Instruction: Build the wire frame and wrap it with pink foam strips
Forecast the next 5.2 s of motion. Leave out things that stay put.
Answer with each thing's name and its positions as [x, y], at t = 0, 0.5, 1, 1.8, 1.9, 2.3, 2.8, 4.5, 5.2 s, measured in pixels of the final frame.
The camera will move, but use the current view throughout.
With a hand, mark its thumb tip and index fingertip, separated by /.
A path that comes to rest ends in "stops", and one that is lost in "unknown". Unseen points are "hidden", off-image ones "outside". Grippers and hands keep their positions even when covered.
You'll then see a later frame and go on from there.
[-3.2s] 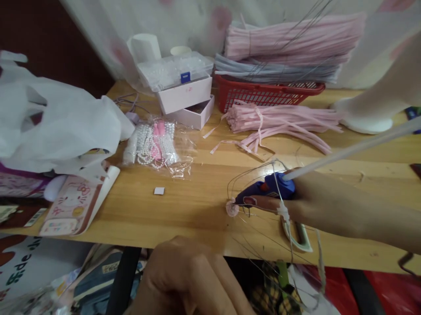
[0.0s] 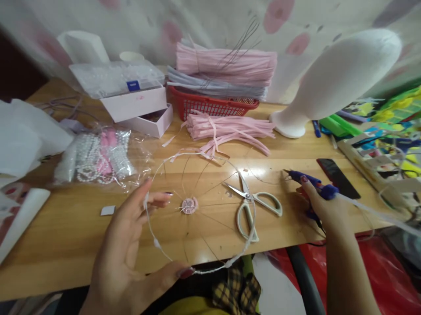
round wire frame with pink coil: [195, 208] [199, 190] [214, 201] [215, 225] [215, 225] [212, 225] [214, 229] [202, 228] [203, 218]
left hand: [181, 258]/[144, 184] [197, 260]/[143, 185] [134, 215]/[145, 200] [205, 206]/[213, 207] [205, 206]/[212, 210] [205, 208]/[210, 214] [206, 212]/[211, 217] [178, 223]/[193, 218] [189, 207]/[191, 216]

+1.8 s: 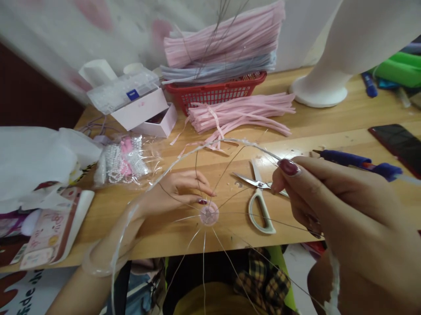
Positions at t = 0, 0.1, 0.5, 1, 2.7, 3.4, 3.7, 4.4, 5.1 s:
round wire frame with pink coil: [210, 215] [210, 215] [208, 215] [209, 219] [197, 218] [199, 209] [205, 200] [214, 201] [217, 204]
left hand: [207, 197]/[215, 198] [207, 197]/[214, 201] [207, 199]/[212, 205] [207, 203]/[213, 208] [183, 214]/[195, 209] [191, 198]/[195, 207] [197, 186]/[200, 198] [202, 189]/[209, 199] [208, 190]/[213, 203]
right hand: [284, 168]/[278, 194] [282, 169]/[277, 194] [278, 170]/[274, 192] [277, 170]/[274, 194] [267, 172]/[275, 202] [263, 171]/[259, 188] [277, 162]/[251, 169] [231, 188]/[225, 188] [238, 192]/[231, 191]

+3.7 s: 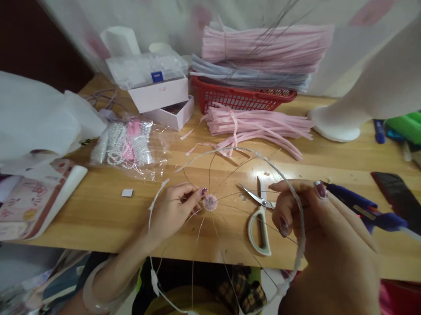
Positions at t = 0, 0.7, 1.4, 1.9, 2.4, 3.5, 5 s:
round wire frame with pink coil: [212, 208] [219, 211] [223, 215] [224, 216] [226, 214] [228, 212] [238, 223]
left hand: [203, 190]/[202, 203] [209, 195]/[213, 207] [216, 199]/[217, 212] [217, 198]/[218, 211] [221, 213]/[223, 209] [223, 218]/[224, 206] [218, 203]/[229, 204]
right hand: [306, 192]/[277, 191] [241, 202]/[236, 201] [247, 208]/[243, 207] [247, 207]/[242, 202] [248, 202]/[245, 200] [251, 202]/[249, 199] [255, 206]/[253, 202]

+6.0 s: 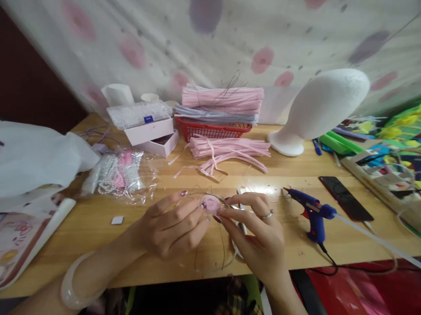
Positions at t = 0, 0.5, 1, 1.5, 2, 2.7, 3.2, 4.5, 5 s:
right hand: [224, 212]/[220, 213] [221, 215]/[217, 217] [224, 235]/[210, 225] [223, 239]/[218, 232] [225, 238]/[220, 237] [229, 237]/[224, 235] [223, 205]/[215, 202] [211, 214]/[211, 202] [208, 219]/[211, 207]

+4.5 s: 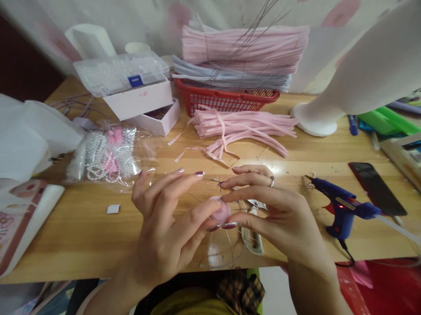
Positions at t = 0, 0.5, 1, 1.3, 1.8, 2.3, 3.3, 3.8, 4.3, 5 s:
left hand: [207, 214]/[218, 205] [200, 233]/[218, 211] [199, 238]/[221, 209] [192, 241]/[219, 210] unknown
right hand: [224, 222]/[224, 205] [220, 225]/[224, 211] [222, 219]/[224, 212] [217, 222]/[223, 214] [217, 220]/[222, 212] [218, 217]/[221, 209] [223, 212]/[223, 220] [352, 251]/[323, 250] [223, 228]/[237, 212] [234, 223]/[231, 235]

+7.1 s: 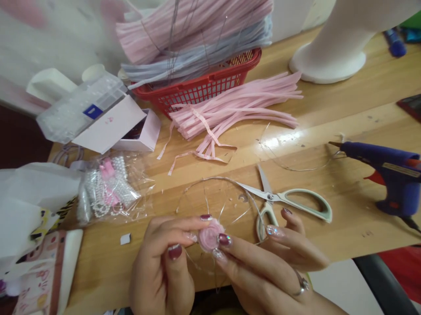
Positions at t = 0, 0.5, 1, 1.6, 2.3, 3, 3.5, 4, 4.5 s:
round wire frame with pink coil: [212, 234] [208, 221] [205, 222] [200, 230] [207, 229] [211, 227] [211, 226] [211, 226] [208, 229]

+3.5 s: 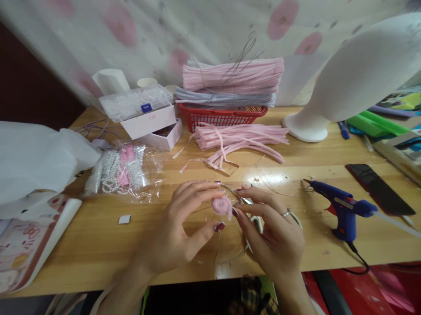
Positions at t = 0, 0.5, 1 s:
left hand: [218, 220]/[227, 198] [216, 223]/[208, 176] [149, 192]/[137, 188]
right hand: [239, 209]/[235, 210] [242, 208]/[237, 211] [263, 212]/[265, 206]

